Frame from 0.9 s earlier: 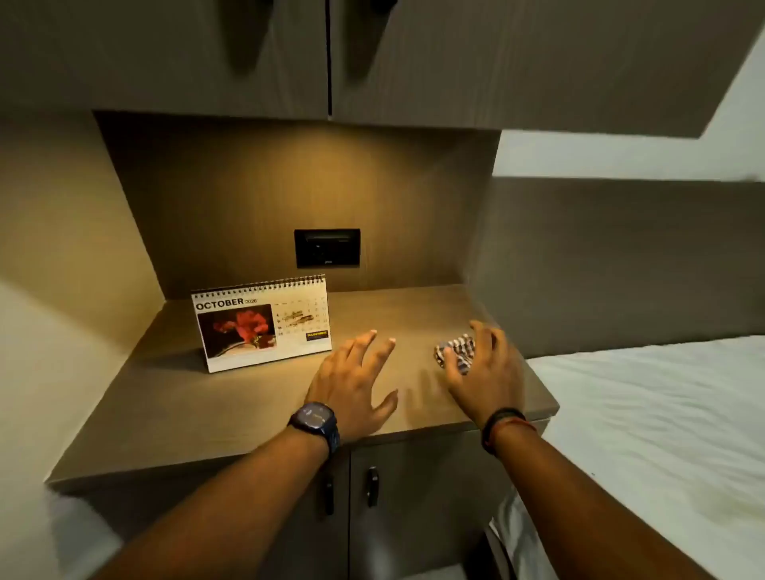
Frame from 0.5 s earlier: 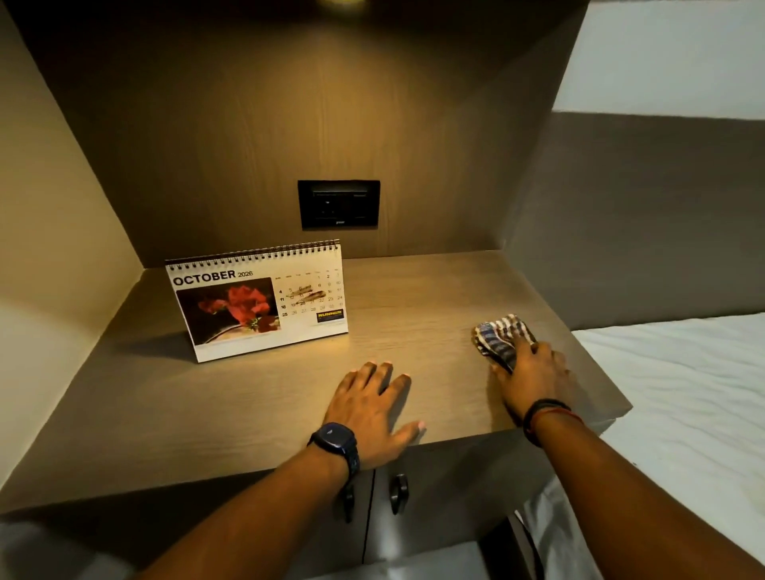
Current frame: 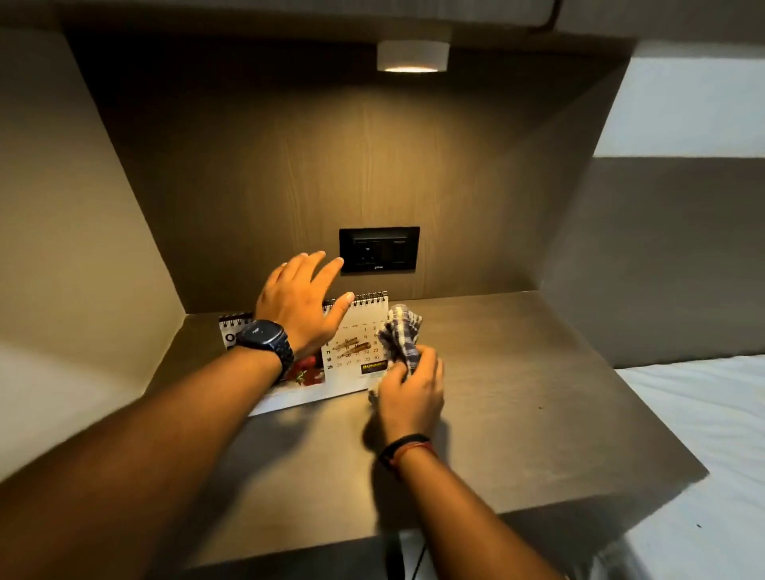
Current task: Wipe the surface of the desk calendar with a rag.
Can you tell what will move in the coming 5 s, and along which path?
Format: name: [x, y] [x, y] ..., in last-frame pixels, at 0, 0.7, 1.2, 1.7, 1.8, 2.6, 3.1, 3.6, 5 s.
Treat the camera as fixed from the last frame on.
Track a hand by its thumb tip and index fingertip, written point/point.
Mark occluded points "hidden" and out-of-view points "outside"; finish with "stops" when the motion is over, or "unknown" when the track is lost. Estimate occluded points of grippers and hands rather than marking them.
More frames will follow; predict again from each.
checkered cloth rag: [400, 335] [370, 339] [359, 343] [340, 351] [347, 360] [366, 353] [343, 347] [337, 362] [440, 345]
left hand: [346, 293]/[334, 259] [337, 290]/[339, 287] [336, 289]/[339, 284] [334, 293]/[340, 287] [336, 293]/[342, 285] [341, 302]/[344, 274] [341, 303]/[342, 266] [338, 303]/[345, 280] [393, 314]/[382, 259]
right hand: [404, 367]/[407, 352] [364, 365]/[368, 337] [357, 360]/[361, 337] [335, 377]/[335, 347] [346, 380]/[348, 354] [357, 374]/[366, 347] [336, 373]/[337, 341] [336, 380]/[337, 355] [452, 346]/[449, 334]

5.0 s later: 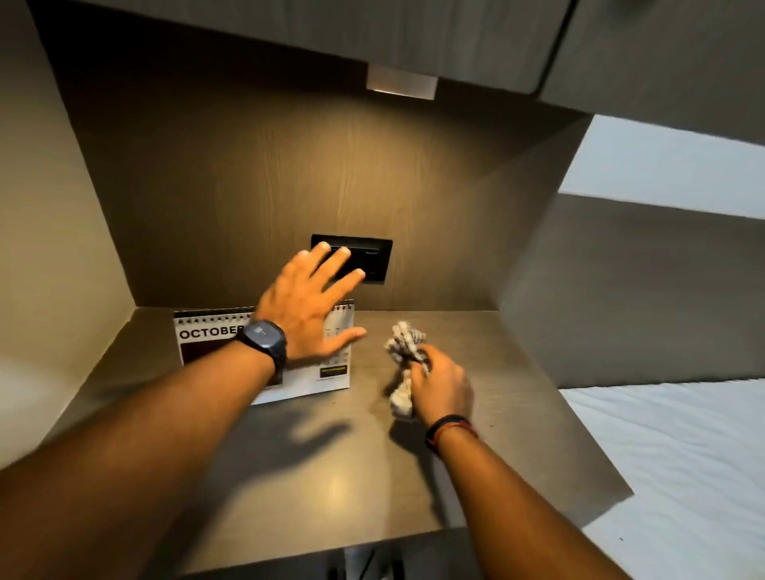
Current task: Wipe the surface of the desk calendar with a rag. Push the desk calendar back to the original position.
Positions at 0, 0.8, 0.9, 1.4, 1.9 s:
checkered cloth rag: [405, 361] [523, 429] stops
spiral-bound desk calendar: [267, 354] [267, 354] [267, 354] [276, 355] [272, 339]
left hand: [362, 329]/[356, 272] [411, 408]/[385, 353] [363, 373]/[326, 323] [205, 317]/[187, 335] [211, 292]/[199, 310]
right hand: [417, 364]/[415, 352] [459, 397]/[479, 375] [421, 369]/[438, 350] [337, 322]/[343, 317] [316, 318]/[347, 307]

